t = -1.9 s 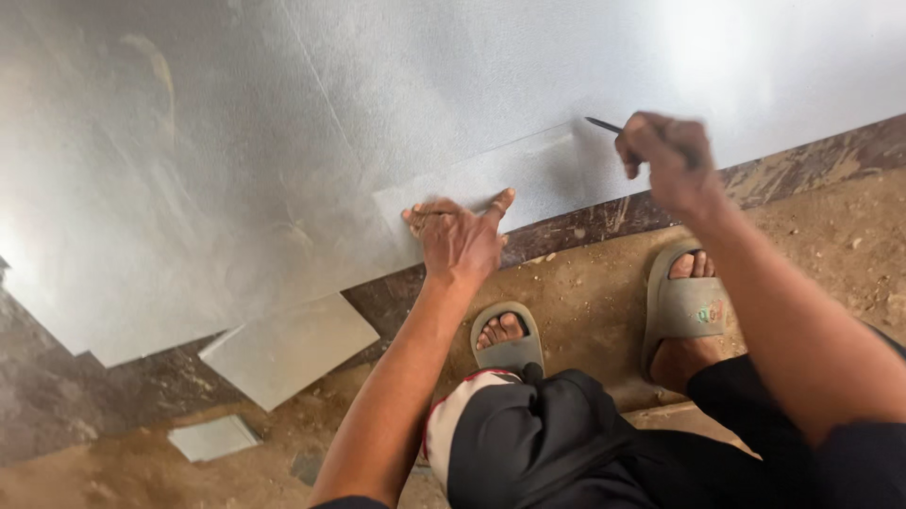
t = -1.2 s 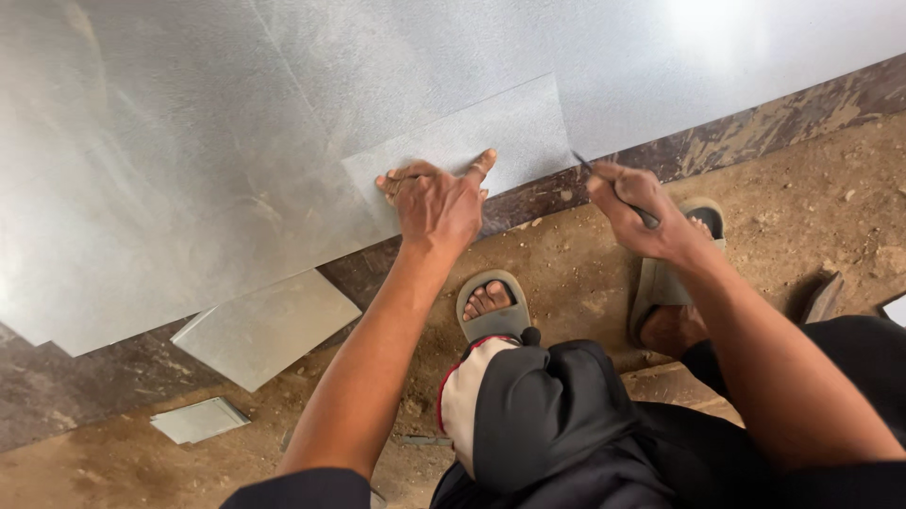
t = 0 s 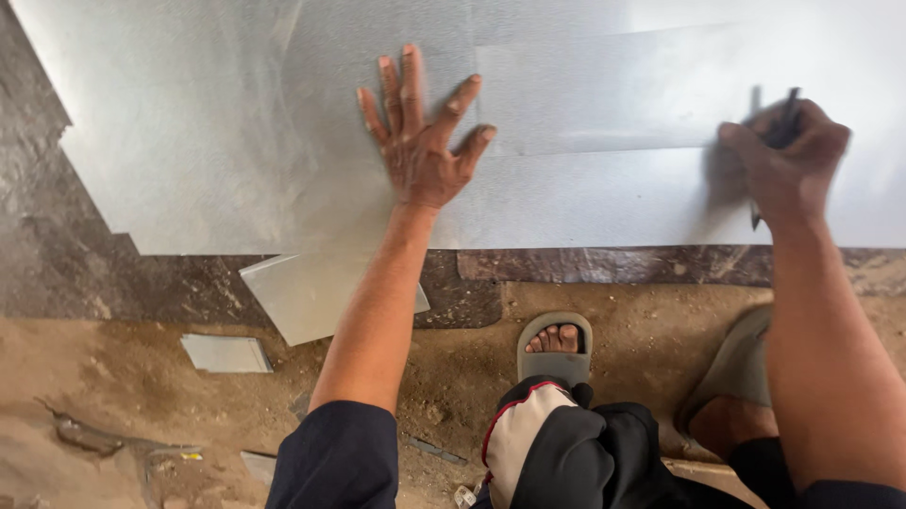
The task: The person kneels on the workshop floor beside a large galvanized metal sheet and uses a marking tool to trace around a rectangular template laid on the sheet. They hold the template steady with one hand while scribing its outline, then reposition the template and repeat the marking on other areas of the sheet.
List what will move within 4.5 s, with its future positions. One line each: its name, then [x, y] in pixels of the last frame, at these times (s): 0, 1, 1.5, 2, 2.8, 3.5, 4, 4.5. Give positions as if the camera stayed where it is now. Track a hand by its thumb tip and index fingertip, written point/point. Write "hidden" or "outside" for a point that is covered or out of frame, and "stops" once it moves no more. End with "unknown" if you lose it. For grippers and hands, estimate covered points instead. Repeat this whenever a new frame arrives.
dark pointed metal scribe: [774, 148] [781, 147] [783, 149] [782, 151] [779, 150] [779, 151] [763, 121] [821, 94]
left hand: [492, 128]/[477, 82] [500, 131]/[481, 86] [501, 132]/[481, 87] [499, 133]/[477, 92] [499, 133]/[478, 91] [498, 133]/[479, 88] [494, 114]/[507, 103] [623, 162]/[645, 77]
right hand: [733, 128]/[750, 134] [736, 128]/[755, 140] [739, 124]/[754, 131] [736, 124]/[758, 131] [738, 127]/[754, 137] [737, 128]/[755, 140] [715, 107]/[745, 120] [750, 77]/[748, 117]

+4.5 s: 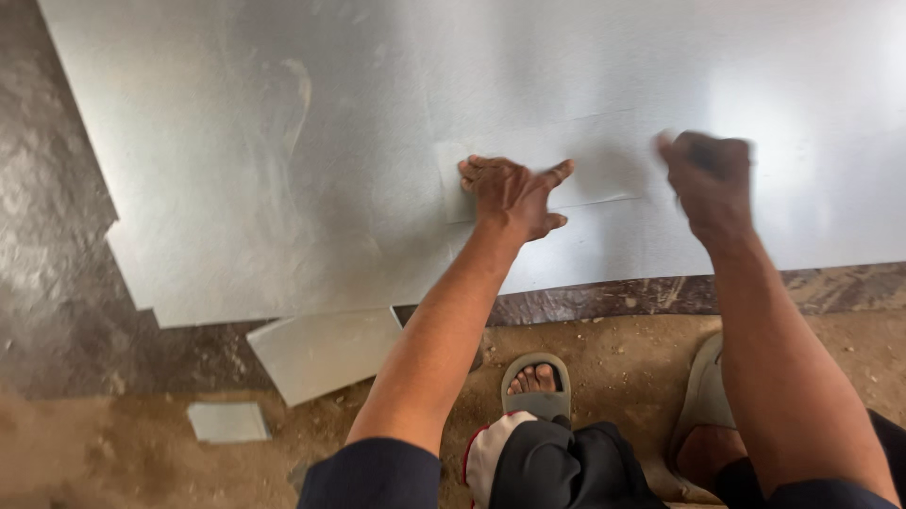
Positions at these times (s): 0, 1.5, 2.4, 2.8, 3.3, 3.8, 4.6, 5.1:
rectangular metal template: [542, 167] [543, 174] [544, 175] [540, 167] [553, 71] [544, 76] [544, 76] [553, 71]
dark pointed metal scribe: [701, 158] [697, 129] [677, 176] [697, 226] [643, 265] hidden hidden [676, 98]
left hand: [562, 221]/[568, 157] [556, 213]/[565, 165] [554, 208]/[564, 170] [548, 200]/[561, 158] [548, 132]/[537, 74] [438, 220]/[425, 186] [441, 224]/[430, 191] [434, 195]/[413, 164]
right hand: [646, 151]/[655, 179] [701, 103]/[681, 141] [667, 166]/[671, 203] [696, 211]/[672, 221] [634, 272]/[630, 274] [512, 424]/[499, 419] [505, 350]/[498, 348] [634, 88]/[650, 94]

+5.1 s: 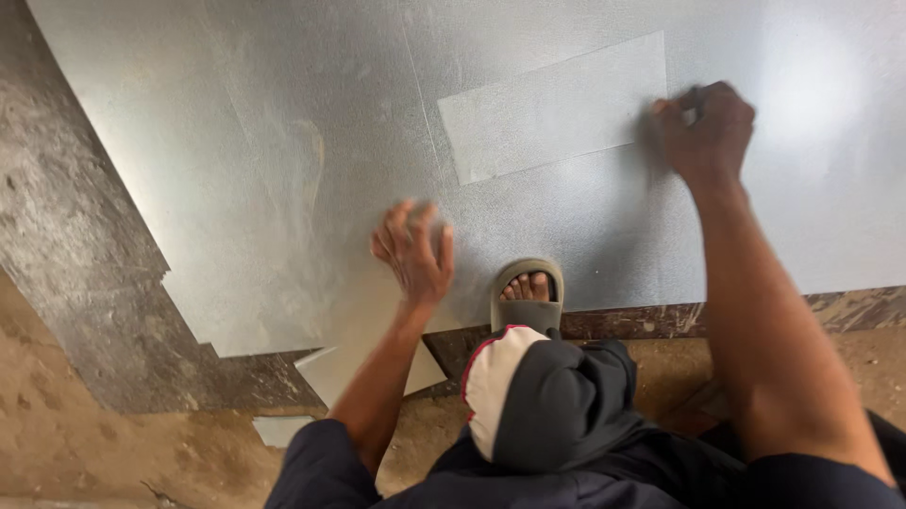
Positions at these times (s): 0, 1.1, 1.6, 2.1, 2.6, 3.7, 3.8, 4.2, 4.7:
rectangular metal template: [559, 109] [536, 118] [538, 121] [541, 117] [540, 111] [540, 116] [555, 103] [547, 119] [538, 119]
dark pointed metal scribe: [694, 113] [711, 124] [701, 128] [686, 122] [683, 115] [639, 53] [746, 55] [687, 119] [692, 122]
left hand: [450, 227]/[427, 199] [457, 165]/[436, 131] [457, 167]/[435, 136] [454, 166]/[440, 136] [552, 184]/[562, 111] [540, 179]/[568, 115] [544, 178]/[570, 111] [534, 172]/[555, 113] [454, 166]/[431, 123]
right hand: [649, 103]/[667, 109] [665, 127]/[693, 133] [650, 125]/[692, 136] [646, 124]/[679, 130] [643, 123]/[671, 126] [625, 29]/[596, 45] [673, 60]/[661, 64] [636, 130]/[668, 127] [648, 131]/[677, 126]

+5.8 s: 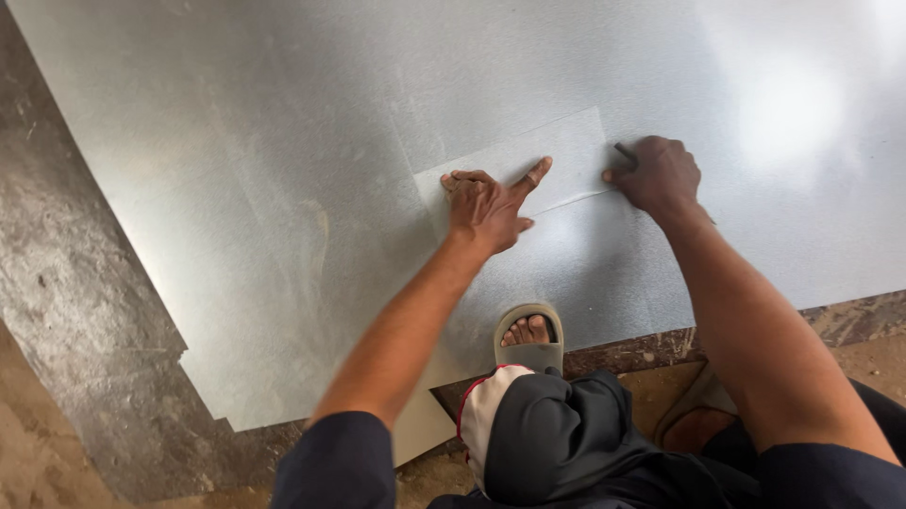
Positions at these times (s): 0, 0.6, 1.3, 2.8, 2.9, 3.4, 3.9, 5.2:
rectangular metal template: [520, 175] [520, 181] [534, 167] [518, 178] [516, 176] [494, 105] [495, 109] [508, 105]
dark pointed metal scribe: [654, 174] [631, 167] [434, 165] [680, 231] [685, 204] [656, 247] [657, 114] [667, 104]
left hand: [520, 223]/[527, 165] [549, 232]/[549, 161] [538, 236]/[525, 201] [541, 204]/[551, 155] [539, 206]/[546, 155] [494, 150]/[478, 103] [419, 153]/[393, 118] [417, 149]/[400, 119]
right hand: [604, 177]/[630, 177] [607, 139]/[615, 168] [422, 172]/[447, 184] [641, 228]/[669, 265] [662, 200]/[666, 223] [605, 242]/[630, 243] [625, 107]/[635, 108] [619, 108]/[643, 107]

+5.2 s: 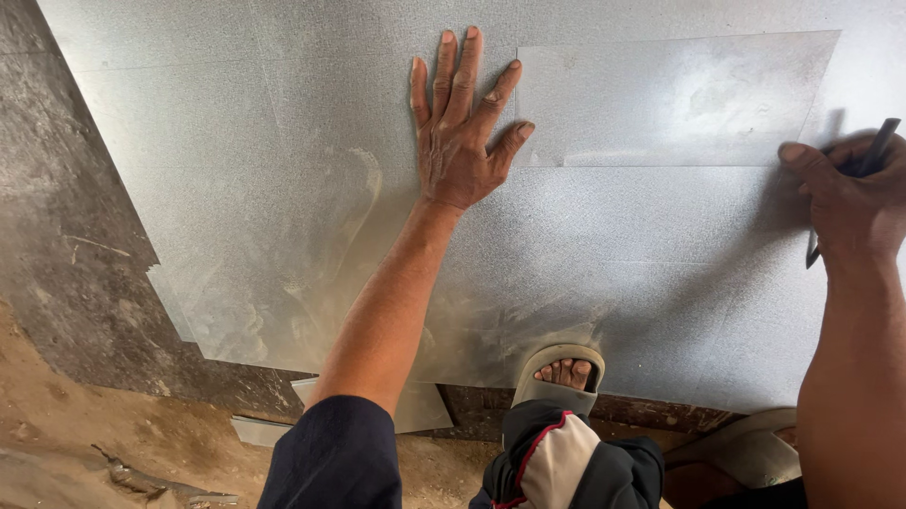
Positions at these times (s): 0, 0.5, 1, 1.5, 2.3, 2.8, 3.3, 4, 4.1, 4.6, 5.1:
rectangular metal template: [668, 105] [670, 104] [655, 103] [654, 103] [666, 103] [661, 85] [659, 91] [663, 93] [660, 98] [686, 88] [667, 95]
dark pointed metal scribe: [858, 181] [854, 179] [861, 183] [859, 184] [843, 171] [818, 119] [771, 82] outside [613, 8] outside [904, 85]
left hand: [533, 126]/[522, 69] [532, 126]/[516, 65] [533, 127]/[510, 70] [530, 126]/[510, 71] [532, 122]/[523, 68] [535, 85]/[541, 29] [662, 176]/[707, 83] [645, 184]/[691, 102] [644, 183]/[684, 107] [664, 167]/[709, 91] [657, 167]/[705, 92]
right hand: [791, 156]/[821, 169] [791, 156]/[815, 172] [788, 140]/[821, 164] [789, 141]/[822, 167] [786, 144]/[812, 158] [751, 131]/[780, 144] [775, 114]/[808, 149] outside/[646, 23] outside/[596, 41] outside outside/[853, 114]

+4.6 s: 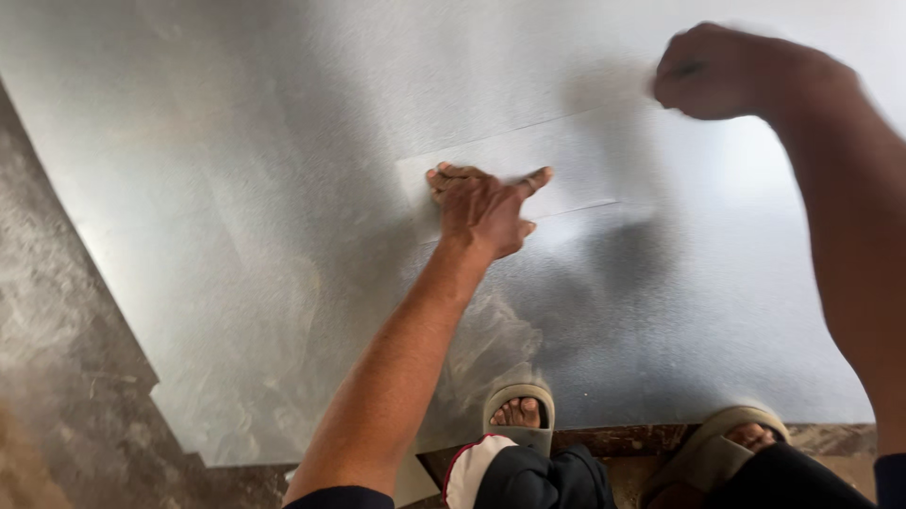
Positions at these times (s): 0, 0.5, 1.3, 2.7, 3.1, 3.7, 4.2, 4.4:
rectangular metal template: [527, 170] [517, 176] [516, 170] [513, 175] [505, 87] [507, 98] stops
dark pointed metal scribe: [679, 73] [662, 142] [687, 287] [589, 197] [660, 101] [678, 103] stops
left hand: [531, 228]/[545, 168] [528, 229]/[545, 168] [531, 216]/[544, 162] [443, 245]/[435, 204] [400, 131]/[384, 99] [411, 141]/[388, 101] [415, 141]/[389, 98] [412, 142]/[393, 106]
right hand: [672, 97]/[688, 109] [657, 128]/[640, 166] [657, 272]/[635, 273] [557, 204]/[575, 218] [612, 97]/[650, 107] [632, 111]/[649, 118] [631, 102]/[647, 116] [625, 101]/[645, 113]

